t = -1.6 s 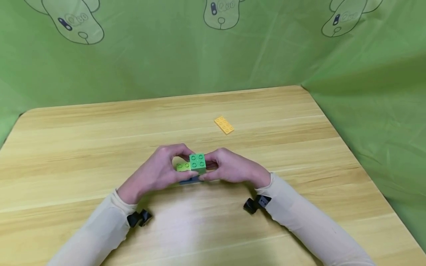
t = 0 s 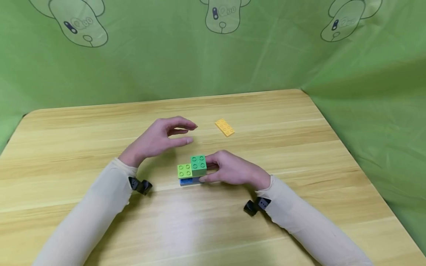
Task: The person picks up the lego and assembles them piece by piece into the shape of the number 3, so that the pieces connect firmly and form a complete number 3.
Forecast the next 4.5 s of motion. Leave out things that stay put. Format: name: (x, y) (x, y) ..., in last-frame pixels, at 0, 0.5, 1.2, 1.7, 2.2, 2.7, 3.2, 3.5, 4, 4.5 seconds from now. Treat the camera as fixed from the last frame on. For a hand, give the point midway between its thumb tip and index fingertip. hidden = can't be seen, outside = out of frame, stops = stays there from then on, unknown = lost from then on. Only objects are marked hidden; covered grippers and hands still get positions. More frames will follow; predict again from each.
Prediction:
yellow flat lego plate: (224, 127) (224, 127) (224, 127) (224, 127) (225, 128) (225, 126) (227, 127) (223, 125) (212, 122) (201, 126)
left hand: (204, 133) (216, 123) (229, 121) (231, 122) (233, 128) (230, 125) (232, 126) (228, 123) (216, 120) (205, 124)

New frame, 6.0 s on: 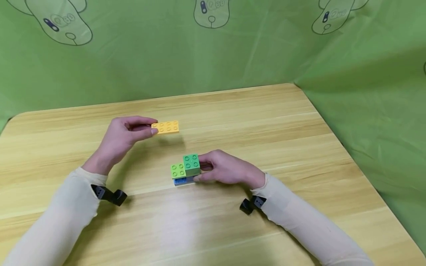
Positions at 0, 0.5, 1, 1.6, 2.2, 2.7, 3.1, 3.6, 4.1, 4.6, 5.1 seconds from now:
yellow flat lego plate: (165, 128) (158, 131) (157, 138) (166, 149) (173, 155) (178, 157) (182, 160) stops
left hand: (169, 127) (161, 131) (158, 138) (165, 150) (173, 155) (179, 158) (183, 160) (185, 161) stops

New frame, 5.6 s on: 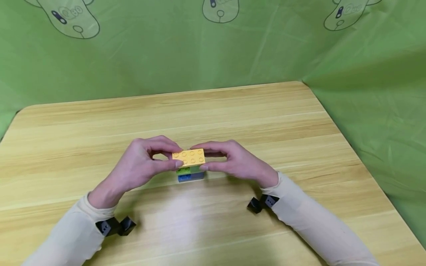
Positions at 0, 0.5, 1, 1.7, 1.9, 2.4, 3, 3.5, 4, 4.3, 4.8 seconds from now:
yellow flat lego plate: (189, 157) (189, 158) (189, 158) (189, 158) (188, 158) (188, 158) (190, 145) (187, 125) (186, 123) (186, 125) (186, 127)
green and blue lego stack: (191, 173) (191, 173) (191, 173) (191, 172) (190, 173) (190, 172) (190, 167) (193, 154) (192, 147) stops
left hand: (193, 159) (193, 159) (193, 159) (183, 151) (182, 157) (191, 168) (189, 161) (189, 147) (189, 142) stops
right hand: (207, 158) (207, 159) (208, 159) (209, 158) (209, 158) (209, 158) (210, 147) (209, 125) (207, 123) (206, 125) (206, 129)

